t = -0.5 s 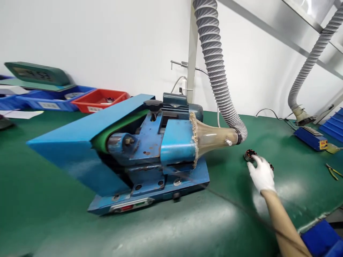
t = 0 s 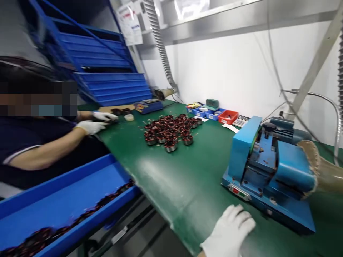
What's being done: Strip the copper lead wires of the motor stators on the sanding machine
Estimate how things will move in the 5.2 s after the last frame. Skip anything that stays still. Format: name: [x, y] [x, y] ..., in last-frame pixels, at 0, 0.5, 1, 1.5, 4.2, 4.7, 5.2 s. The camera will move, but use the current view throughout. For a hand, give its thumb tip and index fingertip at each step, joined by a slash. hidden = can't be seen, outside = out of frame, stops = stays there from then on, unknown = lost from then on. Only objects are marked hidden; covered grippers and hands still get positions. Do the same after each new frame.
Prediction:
copper-wound motor stator: [329, 244] [246, 237] [252, 237] [253, 243] outside outside [287, 245]
left hand: outside/[258, 227] outside/[250, 213] outside/[250, 212] outside/[241, 208] unknown

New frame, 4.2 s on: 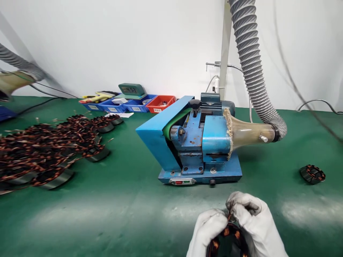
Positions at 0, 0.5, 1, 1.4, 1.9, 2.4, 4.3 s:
copper-wound motor stator: [228, 244] [225, 241] [219, 213] [215, 178] [212, 174] [215, 174] [218, 236]
right hand: [229, 211]/[231, 220] [231, 218]/[231, 197] [224, 200]/[223, 181] [220, 167]/[211, 167] [219, 165]/[211, 169] [220, 162]/[212, 165] [222, 223]/[220, 213]

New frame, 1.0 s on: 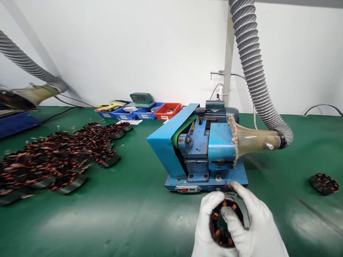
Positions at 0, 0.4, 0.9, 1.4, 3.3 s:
copper-wound motor stator: [226, 223] [221, 186] [219, 181] [221, 182] [226, 248]
left hand: [216, 213]/[213, 197] [222, 182]/[215, 175] [232, 185]/[218, 173] [236, 184]/[220, 169] [217, 224]/[224, 228]
right hand: [231, 209]/[230, 189] [226, 174]/[217, 174] [225, 172]/[217, 177] [226, 169]/[218, 172] [230, 234]/[228, 223]

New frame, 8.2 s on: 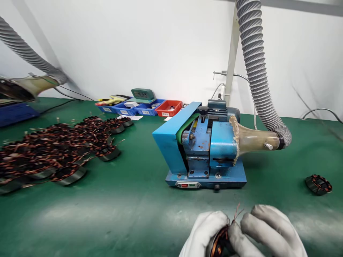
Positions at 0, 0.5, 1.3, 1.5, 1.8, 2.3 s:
copper-wound motor stator: hidden [226, 224] [221, 178] [221, 179] [221, 190] [223, 177]

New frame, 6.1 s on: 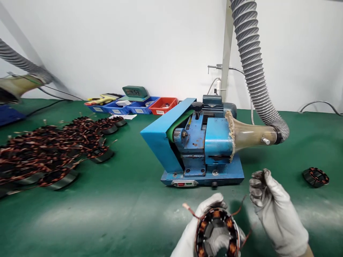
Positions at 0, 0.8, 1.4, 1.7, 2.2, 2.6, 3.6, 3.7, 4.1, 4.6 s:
copper-wound motor stator: [217, 236] [220, 189] [222, 179] [222, 200] [214, 229] [224, 236] [219, 189] [220, 196] [220, 177] [224, 208]
left hand: [211, 202]/[229, 213] [224, 188]/[216, 173] [229, 177]/[218, 163] [218, 186]/[218, 179] [219, 223]/[208, 190] [240, 254]/[224, 208] [209, 171]/[213, 174] [207, 174]/[212, 179] [218, 170]/[218, 165] [228, 203]/[220, 183]
right hand: [259, 179]/[252, 182] [216, 178]/[213, 172] [220, 167]/[216, 167] [220, 185]/[216, 181] [256, 183]/[252, 198] [243, 172]/[239, 173] [220, 178]/[214, 174] [222, 185]/[216, 177] [222, 166]/[216, 165] [227, 197]/[223, 188]

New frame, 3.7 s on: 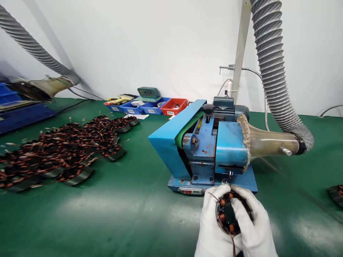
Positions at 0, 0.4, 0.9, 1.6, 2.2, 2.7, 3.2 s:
copper-wound motor stator: [233, 213] [233, 189] [238, 229] outside outside [234, 228] [231, 187]
left hand: [219, 185]/[224, 191] [232, 181]/[231, 176] [244, 225]/[233, 198] [224, 243]/[236, 224] [234, 245]/[237, 234] [237, 221]/[227, 200] [242, 199]/[231, 173]
right hand: [235, 199]/[228, 188] [235, 177]/[228, 174] [242, 216]/[236, 203] outside [241, 236]/[245, 225] [237, 211]/[229, 203] [236, 174]/[229, 172]

